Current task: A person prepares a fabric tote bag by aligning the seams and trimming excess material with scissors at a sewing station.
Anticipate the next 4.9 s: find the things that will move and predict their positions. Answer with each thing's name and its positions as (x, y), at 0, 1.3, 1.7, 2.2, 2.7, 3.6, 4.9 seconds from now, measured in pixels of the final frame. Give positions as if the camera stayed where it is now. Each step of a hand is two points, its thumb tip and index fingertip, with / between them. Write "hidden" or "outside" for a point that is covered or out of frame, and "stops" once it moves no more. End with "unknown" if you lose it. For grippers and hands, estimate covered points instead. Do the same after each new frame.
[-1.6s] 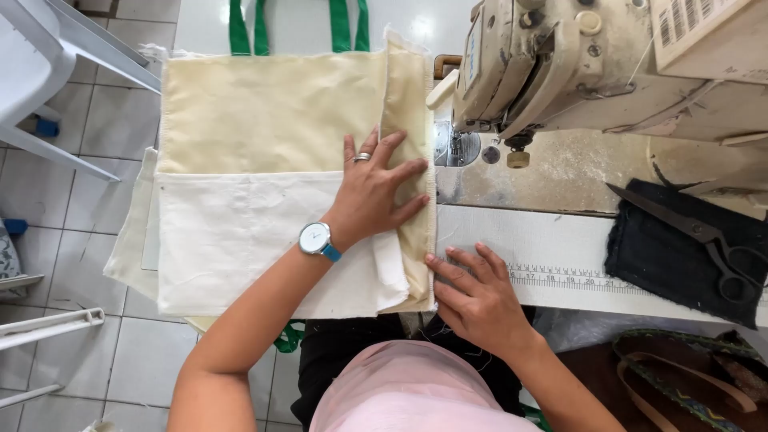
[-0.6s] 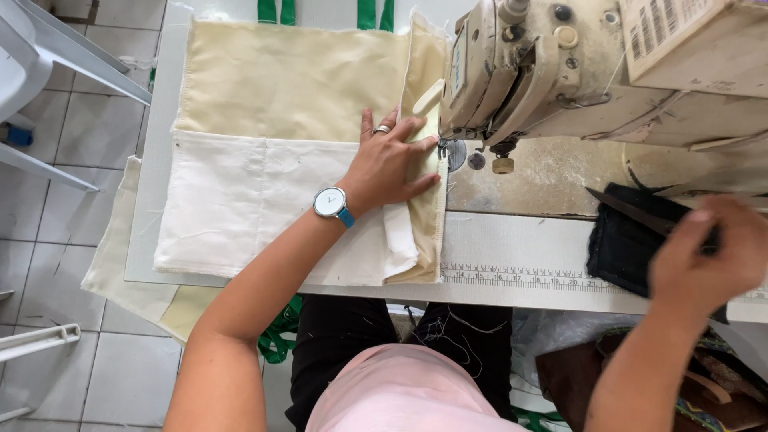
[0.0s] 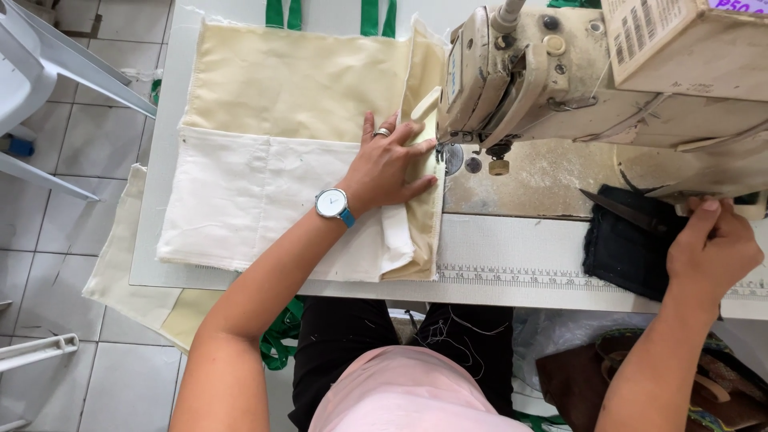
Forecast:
cream and white tote bag with green handles: (307, 146) (320, 145) (320, 147) (315, 146) (310, 135) (307, 86) (311, 66)
left hand: (437, 183)/(437, 144) (425, 263)/(432, 258) (420, 272)/(427, 263) (421, 282)/(422, 264) (428, 264)/(421, 249) (429, 206)/(427, 190) (422, 179)/(419, 165)
right hand: (709, 203)/(685, 206) (440, 275)/(442, 267) (436, 282)/(436, 267) (442, 275)/(434, 257) (443, 262)/(434, 248) (455, 211)/(446, 194) (704, 212)/(725, 197)

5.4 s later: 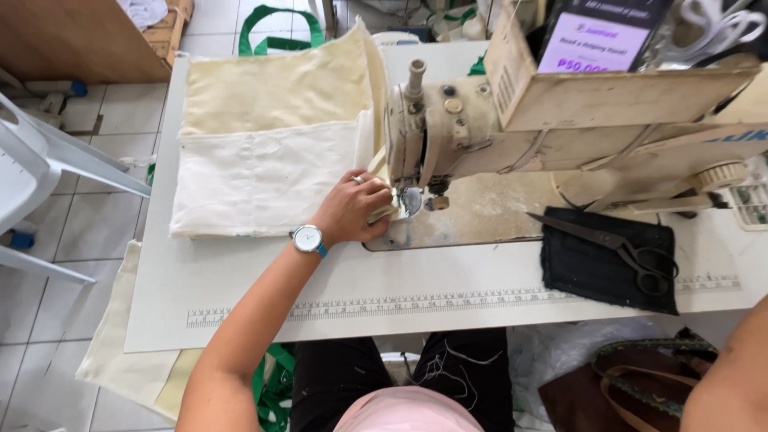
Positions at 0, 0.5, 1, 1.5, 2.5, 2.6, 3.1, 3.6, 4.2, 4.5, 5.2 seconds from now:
cream and white tote bag with green handles: (282, 134) (281, 131) (250, 141) (211, 213) (209, 219) (215, 215) (215, 215) (215, 215) (215, 215) (215, 215) (218, 274)
large black scissors: (614, 242) (614, 242) (614, 242) (614, 242) (614, 241) (611, 238) (434, 256) (427, 253) (486, 265) (580, 244) (575, 247)
left hand: (390, 220)/(387, 203) (388, 214)/(385, 201) (351, 210)/(350, 201) (344, 258)/(337, 250) (357, 234)/(357, 232) (353, 236)/(349, 236) (372, 218)/(369, 216) (374, 209)/(366, 209) (395, 228)/(396, 232) (379, 204)/(378, 203) (345, 265)/(335, 240)

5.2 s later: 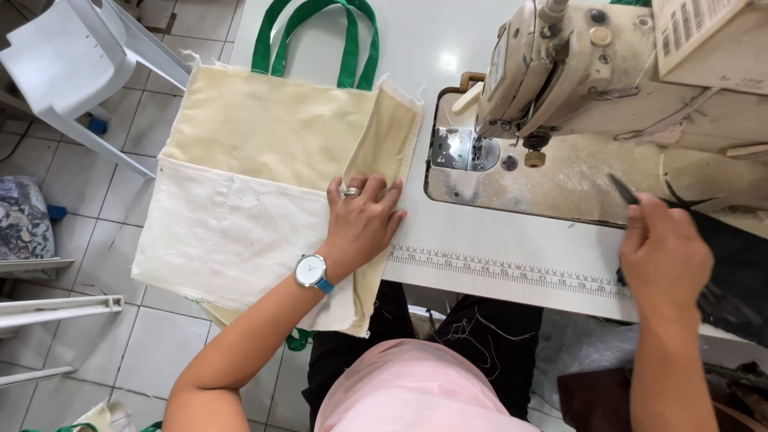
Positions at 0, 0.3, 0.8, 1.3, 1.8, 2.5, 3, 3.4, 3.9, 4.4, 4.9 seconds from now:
cream and white tote bag with green handles: (276, 192) (280, 192) (278, 194) (275, 193) (276, 191) (279, 192) (286, 193) (310, 207) (317, 205) stops
large black scissors: (672, 250) (555, 259) (475, 232) (540, 245) (690, 246) stops
left hand: (401, 212)/(396, 184) (402, 200)/(393, 200) (400, 195)/(391, 195) (411, 238)/(409, 241) (403, 242)/(372, 226) (361, 197)/(362, 194) (294, 170)/(309, 162) (409, 240)/(414, 215) (433, 246)/(437, 229) (412, 239)/(420, 198) (424, 220)/(426, 218)
right hand: (635, 210)/(637, 196) (516, 232)/(518, 224) (412, 219)/(427, 216) (477, 221)/(485, 226) (644, 210)/(654, 188) (433, 220)/(427, 204) (352, 223)/(343, 213) (526, 267)/(520, 219) (482, 253)/(487, 208) (402, 292)/(397, 258) (429, 296)/(423, 276)

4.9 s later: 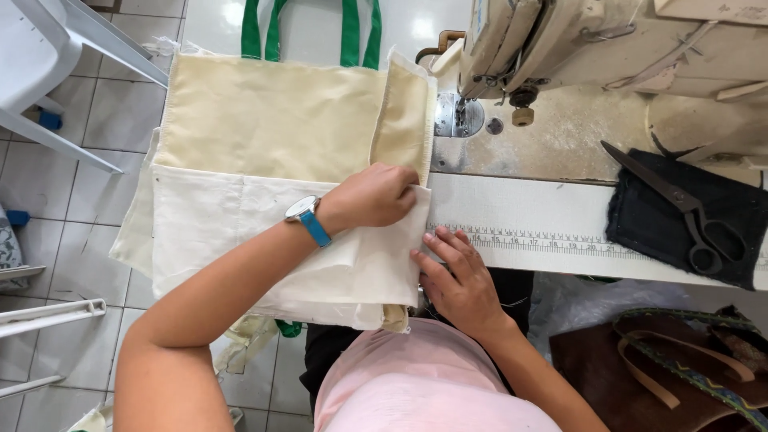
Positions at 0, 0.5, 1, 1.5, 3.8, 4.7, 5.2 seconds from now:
cream and white tote bag with green handles: (295, 186) (299, 187) (299, 190) (300, 190) (324, 107) stops
left hand: (408, 195)/(410, 193) (416, 199)/(423, 190) (413, 202)/(425, 189) (412, 202)/(424, 169) (442, 146)/(443, 118) (441, 147)/(439, 119) (445, 213)/(453, 208)
right hand: (419, 273)/(411, 253) (420, 255)/(405, 238) (424, 267)/(416, 245) (441, 228)/(423, 211) unknown

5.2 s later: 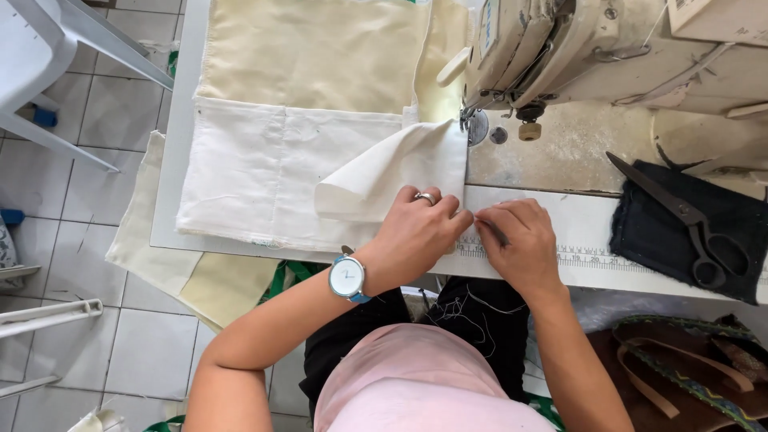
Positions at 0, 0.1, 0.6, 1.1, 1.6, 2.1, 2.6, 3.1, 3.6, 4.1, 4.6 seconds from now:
cream and white tote bag with green handles: (330, 118) (330, 119) (330, 120) (330, 125) (329, 122) (329, 127) (331, 124) (327, 111) (329, 86) (327, 86) (330, 72)
left hand: (447, 226)/(456, 221) (448, 221)/(456, 216) (453, 220)/(457, 221) (444, 245)/(449, 217) (435, 219)/(449, 212) (478, 209)/(489, 181) (461, 221)/(474, 169) (462, 204)/(473, 157) (459, 174)/(467, 150) (457, 200)/(458, 175) (454, 189)/(453, 169)
right hand: (480, 219)/(480, 215) (474, 222)/(474, 223) (455, 228)/(459, 238) (453, 226)/(452, 226) (447, 203)/(446, 200) (457, 220)/(462, 222) (455, 218)/(457, 219) (455, 205)/(455, 202) (455, 178)/(458, 178) (458, 184)/(456, 178) (460, 187)/(463, 170)

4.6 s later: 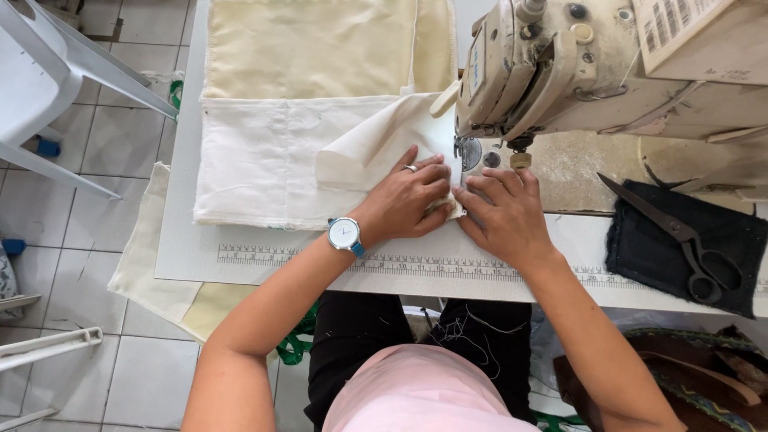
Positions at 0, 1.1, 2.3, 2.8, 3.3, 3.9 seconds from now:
cream and white tote bag with green handles: (328, 106) (326, 69) (328, 69) (246, 121) (232, 149) (239, 155)
large black scissors: (682, 232) (682, 232) (682, 232) (682, 232) (682, 232) (636, 244)
left hand: (451, 213)/(449, 193) (447, 175)/(437, 159) (448, 172)/(441, 149) (393, 172)/(384, 152) (392, 172)/(381, 152) (395, 184)/(389, 161)
right hand: (456, 210)/(458, 194) (735, 202)/(763, 181) unknown

